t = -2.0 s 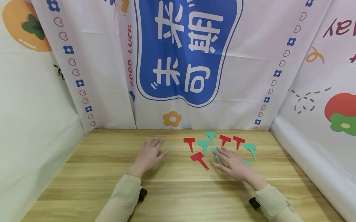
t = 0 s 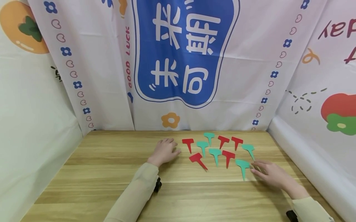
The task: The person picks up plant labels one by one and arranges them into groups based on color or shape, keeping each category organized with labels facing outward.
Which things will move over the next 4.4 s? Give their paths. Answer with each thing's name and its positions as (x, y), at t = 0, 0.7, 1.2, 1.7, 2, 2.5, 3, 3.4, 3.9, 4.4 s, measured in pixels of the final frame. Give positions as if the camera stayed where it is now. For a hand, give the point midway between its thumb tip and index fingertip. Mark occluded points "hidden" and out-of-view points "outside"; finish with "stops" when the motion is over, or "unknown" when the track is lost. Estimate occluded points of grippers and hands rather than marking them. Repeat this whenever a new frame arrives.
left hand: (174, 148) (179, 147) (181, 147) (182, 149) (184, 149) (184, 146) (183, 147) (182, 146) (182, 145) (181, 143)

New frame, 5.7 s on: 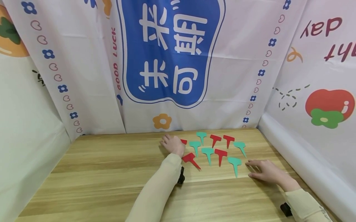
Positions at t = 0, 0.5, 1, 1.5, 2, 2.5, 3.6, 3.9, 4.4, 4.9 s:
red T-shaped plant label: (184, 142) (184, 142) (184, 142) (184, 141) (186, 141) (186, 141) (167, 144) (161, 145) (151, 147) (140, 149)
left hand: (173, 143) (172, 143) (173, 144) (175, 145) (176, 145) (176, 146) (160, 148) (154, 148) (143, 149) (132, 152)

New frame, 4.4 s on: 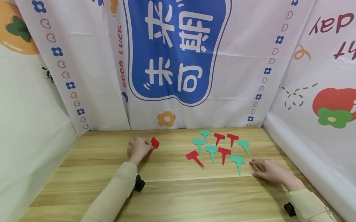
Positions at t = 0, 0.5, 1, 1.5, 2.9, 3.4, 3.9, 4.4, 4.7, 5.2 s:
red T-shaped plant label: (155, 144) (144, 146) (133, 149) (126, 152) (120, 156) stops
left hand: (147, 146) (137, 149) (125, 153) (118, 157) (110, 161) (108, 162) (109, 162) (105, 163) (107, 159) (113, 154)

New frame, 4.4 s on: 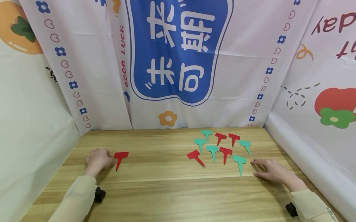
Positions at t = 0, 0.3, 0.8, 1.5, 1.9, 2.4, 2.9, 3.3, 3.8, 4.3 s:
left hand: (107, 162) (109, 158) (115, 153) (118, 158) stops

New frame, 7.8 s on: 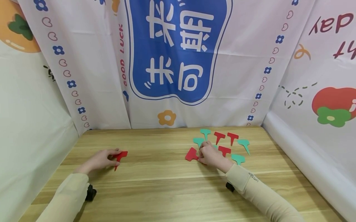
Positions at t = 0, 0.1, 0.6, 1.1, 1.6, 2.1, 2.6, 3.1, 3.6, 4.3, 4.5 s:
red T-shaped plant label: (192, 155) (192, 155) (192, 155) (192, 155) (192, 155) (191, 155) (189, 155) (184, 155) (177, 152) (162, 150) (159, 149)
right hand: (195, 160) (195, 160) (196, 160) (196, 160) (195, 161) (194, 162) (191, 161) (185, 161) (178, 159) (162, 156) (159, 156)

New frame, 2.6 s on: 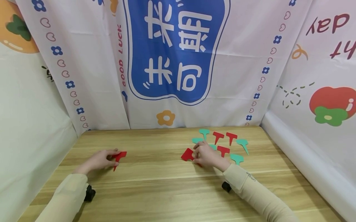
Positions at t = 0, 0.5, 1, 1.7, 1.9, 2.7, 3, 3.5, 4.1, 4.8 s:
red T-shaped plant label: (188, 155) (183, 155) (176, 152) (161, 150) (158, 149) (147, 151) (144, 152) (140, 153) (136, 153) (135, 153)
right hand: (190, 161) (184, 161) (177, 159) (161, 157) (158, 156) (146, 157) (143, 159) (139, 160) (135, 161) (133, 159)

